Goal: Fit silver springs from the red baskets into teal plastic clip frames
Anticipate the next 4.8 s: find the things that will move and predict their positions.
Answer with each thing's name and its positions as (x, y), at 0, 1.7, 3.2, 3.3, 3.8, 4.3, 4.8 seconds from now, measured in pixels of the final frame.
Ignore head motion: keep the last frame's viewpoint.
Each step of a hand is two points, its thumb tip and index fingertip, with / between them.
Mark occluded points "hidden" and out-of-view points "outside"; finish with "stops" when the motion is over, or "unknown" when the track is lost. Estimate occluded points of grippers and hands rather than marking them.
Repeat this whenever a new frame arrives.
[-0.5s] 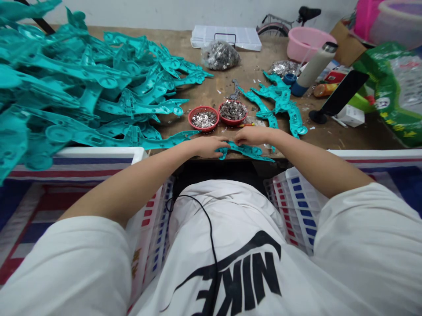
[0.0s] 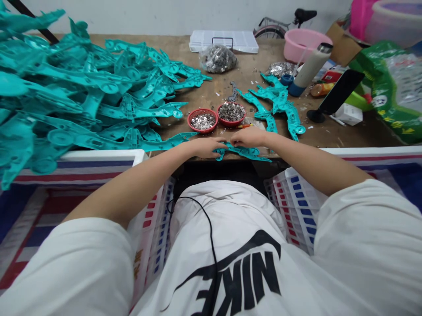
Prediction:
left hand: (219, 156)/(229, 149) (220, 156)/(228, 148) (222, 176)/(233, 173) (226, 158)/(233, 153) (225, 164)/(230, 152) stops
right hand: (235, 145)/(233, 147) (233, 144)/(231, 146) (239, 136)/(236, 137) (238, 138)/(235, 139) (233, 146)/(231, 149) (235, 149)/(234, 153) (235, 149)/(234, 153)

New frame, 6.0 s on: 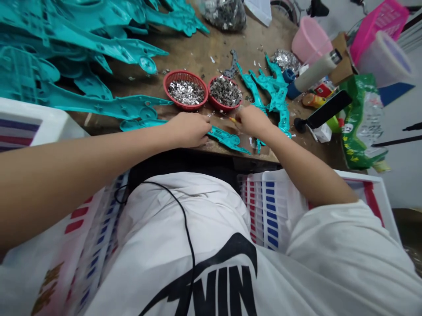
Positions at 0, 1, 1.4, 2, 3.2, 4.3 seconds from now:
teal plastic clip frame: (194, 129) (196, 130) (192, 130) (193, 131) (196, 130) (206, 66)
small red and yellow screwdriver: (235, 121) (226, 134) (237, 115) (238, 113) (241, 109) (241, 109)
left hand: (207, 137)/(207, 136) (210, 133)/(214, 134) (207, 133)/(218, 128) (209, 135)/(211, 135) (209, 133)/(210, 131) (196, 199)/(200, 199)
right hand: (239, 124)/(236, 124) (230, 139)/(227, 139) (231, 126)/(231, 122) (234, 121)/(228, 114) (221, 140)/(222, 139) (225, 99)/(226, 98)

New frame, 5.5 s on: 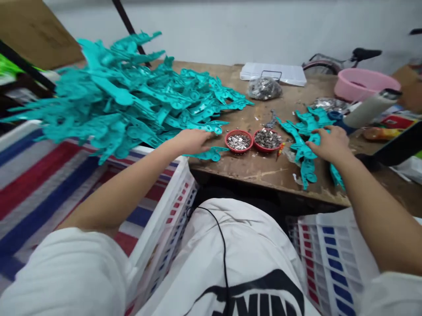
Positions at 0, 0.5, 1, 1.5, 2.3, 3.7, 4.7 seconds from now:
teal plastic clip frame: (165, 147) (200, 144) (257, 175) (247, 166) stops
left hand: (209, 153)/(212, 146) (212, 154)/(212, 158) (230, 168)/(246, 181) (228, 152)/(238, 157) (248, 152)/(250, 151) unknown
right hand: (306, 141)/(312, 134) (307, 135)/(313, 116) unknown

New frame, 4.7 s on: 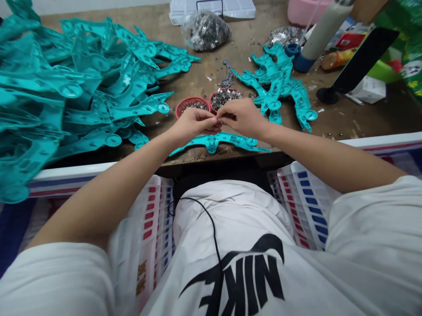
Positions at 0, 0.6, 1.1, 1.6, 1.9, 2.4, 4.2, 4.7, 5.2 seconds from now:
left hand: (225, 119)/(219, 123) (219, 147)/(223, 139) (218, 150)/(224, 148) stops
right hand: (218, 119)/(214, 120) (227, 128)/(222, 128) (230, 138)/(226, 140) (230, 136)/(229, 138) (228, 139)/(228, 140) (227, 138)/(228, 139) (234, 135)/(231, 139) (230, 123)/(226, 123) (234, 136)/(229, 140)

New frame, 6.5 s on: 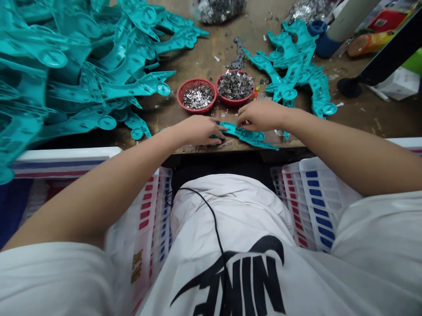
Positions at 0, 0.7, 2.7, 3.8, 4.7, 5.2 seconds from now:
teal plastic clip frame: (214, 130) (215, 130) (216, 128) (208, 137) (206, 138) (208, 140)
left hand: (218, 141)/(224, 141) (219, 141)/(224, 140) (218, 139)/(223, 139) (218, 139)/(230, 134) (220, 137)/(224, 130) (222, 138)/(230, 135)
right hand: (241, 126)/(235, 128) (243, 129)/(237, 130) (238, 127)/(238, 126) (247, 115)/(245, 115) (247, 99)/(245, 101) (252, 105)/(252, 111)

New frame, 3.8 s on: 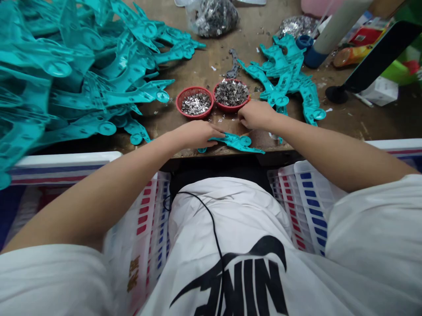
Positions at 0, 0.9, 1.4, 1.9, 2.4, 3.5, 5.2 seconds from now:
small red and yellow screwdriver: (249, 100) hidden hidden (247, 132) (240, 133) (245, 115) (242, 111)
left hand: (215, 143)/(227, 139) (217, 142)/(221, 135) (219, 142)/(227, 139) (220, 143)/(227, 142) (220, 142)/(225, 141) (222, 123)/(227, 122) (219, 141)/(221, 136)
right hand: (243, 121)/(241, 120) (243, 105)/(241, 107) (248, 111)/(247, 116) (243, 134)/(243, 133) (236, 135)/(237, 135) (237, 119)/(241, 119) (231, 137)/(233, 132)

